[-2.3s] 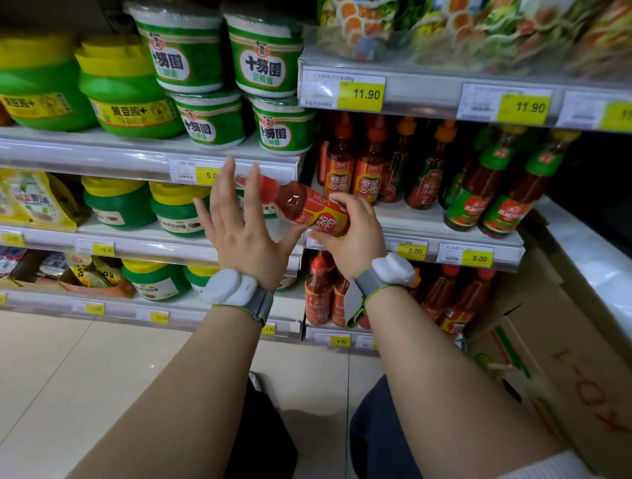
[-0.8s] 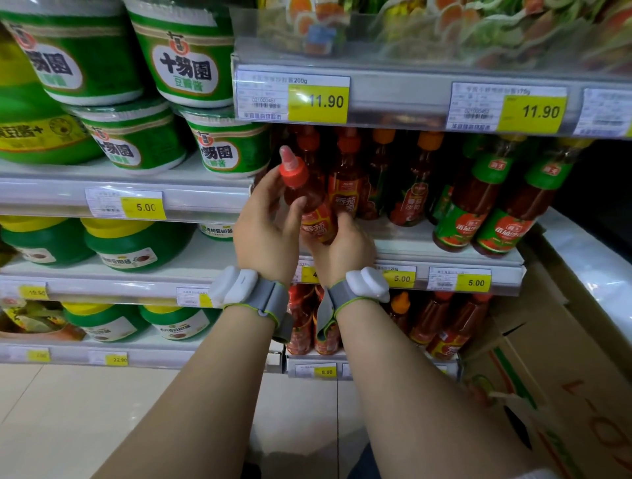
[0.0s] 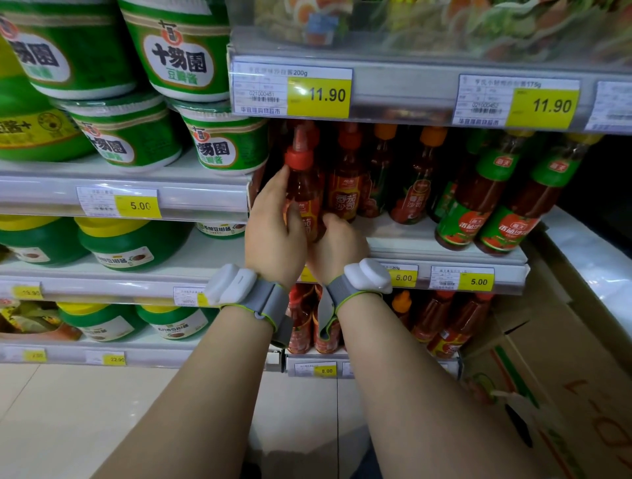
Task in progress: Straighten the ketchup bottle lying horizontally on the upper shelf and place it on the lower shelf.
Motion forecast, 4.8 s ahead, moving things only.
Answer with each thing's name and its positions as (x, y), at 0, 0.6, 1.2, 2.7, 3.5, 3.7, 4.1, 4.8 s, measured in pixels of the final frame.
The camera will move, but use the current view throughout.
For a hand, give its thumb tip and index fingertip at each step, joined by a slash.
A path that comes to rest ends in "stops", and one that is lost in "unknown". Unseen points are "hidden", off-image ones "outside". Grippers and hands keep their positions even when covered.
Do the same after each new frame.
red-capped ketchup bottle with red and yellow label: (303, 195) (300, 197) (298, 207) stops
left hand: (290, 203)/(284, 164) (289, 230)/(290, 194) (288, 277)/(293, 237) unknown
right hand: (301, 226)/(315, 234) (298, 239)/(318, 222) (339, 281)/(370, 211) outside outside outside outside unknown

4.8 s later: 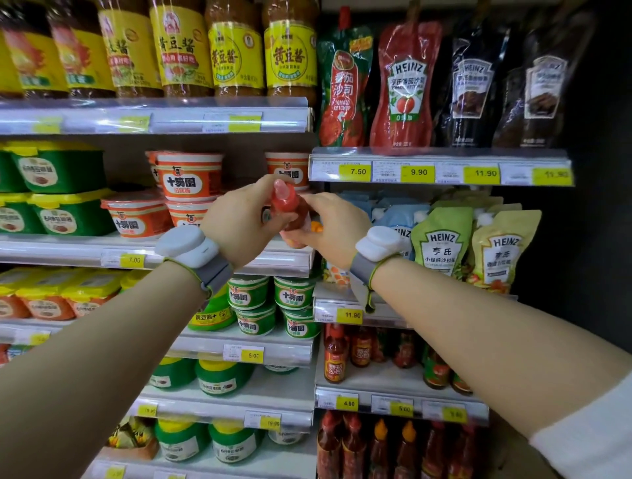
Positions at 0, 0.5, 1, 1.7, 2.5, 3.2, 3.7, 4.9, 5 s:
red-capped ketchup bottle with red and yellow label: (290, 212) (326, 268) (346, 302) (364, 345) (368, 355) (365, 358) (363, 357) stops
left hand: (295, 214)/(291, 177) (331, 249)/(324, 218) (347, 276)/(346, 253) (365, 328)/(365, 305) (363, 353)/(364, 333) (360, 345)/(359, 335) (353, 341)/(356, 335) (334, 361)/(343, 347) (326, 358)/(336, 343)
right hand: (283, 230)/(288, 202) (321, 272)/(327, 262) (346, 330)/(346, 294) (359, 369)/(364, 335) (360, 379)/(371, 354) (357, 374)/(370, 354) (356, 370)/(369, 354) (359, 379)/(367, 345) (358, 377)/(364, 341)

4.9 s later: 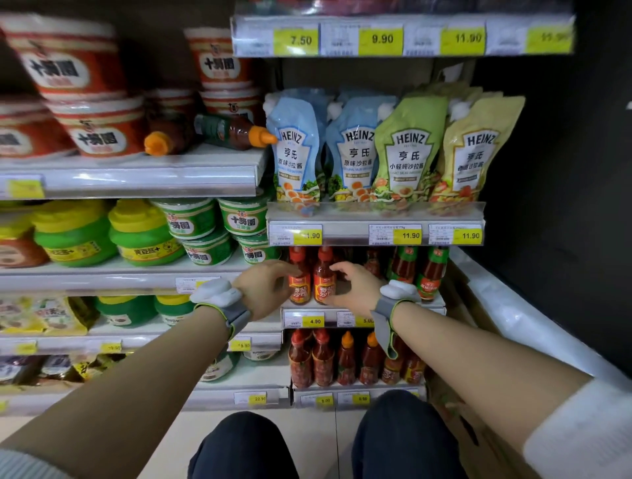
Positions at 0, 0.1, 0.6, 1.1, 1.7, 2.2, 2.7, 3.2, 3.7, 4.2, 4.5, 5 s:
orange-capped ketchup bottle with green label: (231, 131) (231, 131) (231, 131) (231, 131) (239, 133) (242, 137) (240, 140) (238, 127) (248, 113) (255, 109) (275, 142) (302, 166)
left hand: (292, 284)/(302, 269) (282, 282)/(294, 266) (237, 234)/(245, 213) (201, 156)/(209, 135) (223, 137)/(230, 112) (232, 144)/(242, 108) (232, 150)/(243, 114) (246, 151)/(239, 102) (252, 138)/(240, 82) (257, 130)/(251, 70) (281, 147)/(280, 108) (295, 168)/(303, 135)
right hand: (321, 299)/(330, 266) (319, 297)/(326, 262) (289, 247)/(291, 207) (256, 165)/(252, 126) (255, 134)/(254, 116) (257, 139)/(257, 131) (256, 135)/(260, 144) (239, 112)/(244, 115) (250, 78)/(260, 90) (247, 56)/(254, 47) (306, 122)/(282, 69) (302, 203)/(304, 177)

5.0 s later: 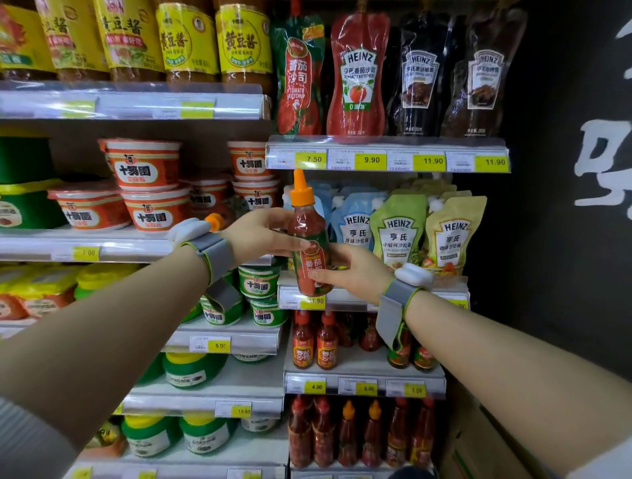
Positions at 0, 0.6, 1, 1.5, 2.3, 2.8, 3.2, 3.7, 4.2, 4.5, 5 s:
orange-capped ketchup bottle with green label: (310, 243) (326, 287) (343, 318) (359, 347) (373, 342) (373, 340) (373, 339) (375, 343) (375, 343) (370, 344) (370, 344)
left hand: (305, 247)/(312, 222) (331, 286)/(332, 267) (349, 320)/(339, 299) (362, 354)/(353, 337) (377, 353)/(365, 335) (379, 347)/(368, 328) (380, 344)/(366, 330) (385, 338)/(368, 330) (373, 343)/(362, 319) (353, 355)/(351, 336) (324, 337)/(329, 316)
right hand: (309, 273)/(311, 252) (323, 314)/(332, 291) (340, 346)/(348, 320) (359, 373)/(366, 347) (371, 364)/(380, 343) (373, 355)/(385, 351) (371, 355)/(383, 361) (374, 357)/(384, 361) (380, 362)/(391, 355) (374, 357)/(383, 347) (346, 336)/(351, 309)

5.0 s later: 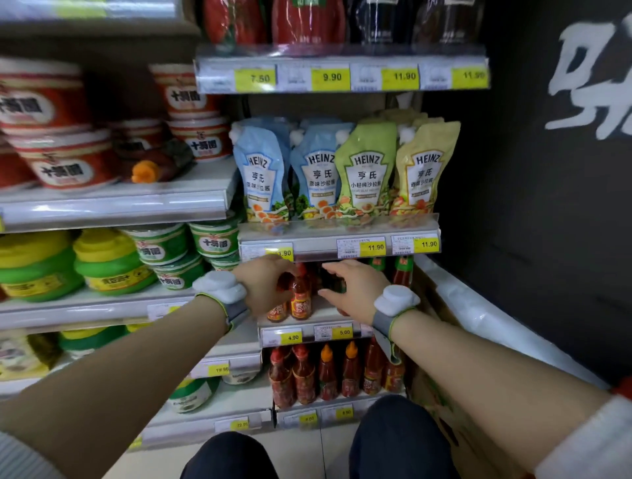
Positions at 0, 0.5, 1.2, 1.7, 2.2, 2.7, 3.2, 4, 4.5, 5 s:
orange-capped ketchup bottle with green label: (163, 162) (163, 162) (163, 162) (165, 165) (166, 169) (168, 158) (175, 137) (208, 145) (246, 186) (269, 220)
left hand: (295, 292)/(299, 269) (222, 238)/(228, 215) (145, 195)/(136, 159) (155, 177)/(130, 150) (163, 177)/(143, 161) (159, 161)/(144, 137) (156, 137)/(146, 108) (188, 92)/(182, 77) (245, 138)/(238, 114) (286, 170)/(260, 155)
right hand: (318, 287)/(321, 260) (273, 236)/(270, 204) (187, 181)/(185, 149) (181, 156)/(159, 130) (185, 170)/(144, 140) (171, 166)/(155, 130) (165, 153)/(164, 118) (184, 141)/(200, 126) (241, 174)/(242, 168) (276, 224)/(267, 199)

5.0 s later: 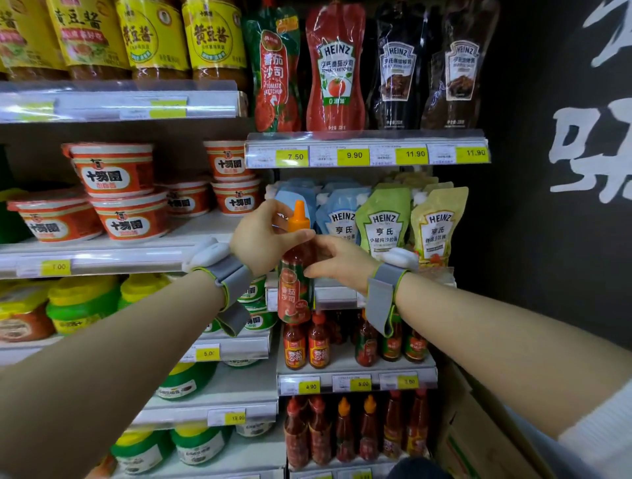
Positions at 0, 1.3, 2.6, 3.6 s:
orange-capped ketchup bottle with green label: (295, 270) (339, 327) (344, 337) (343, 338)
left hand: (314, 230)/(293, 217) (337, 307)/(330, 300) (344, 329)/(338, 315) (342, 317)/(333, 315)
right hand: (303, 274)/(295, 252) (331, 356)/(349, 328) (336, 354)/(351, 351) (339, 349)/(348, 354)

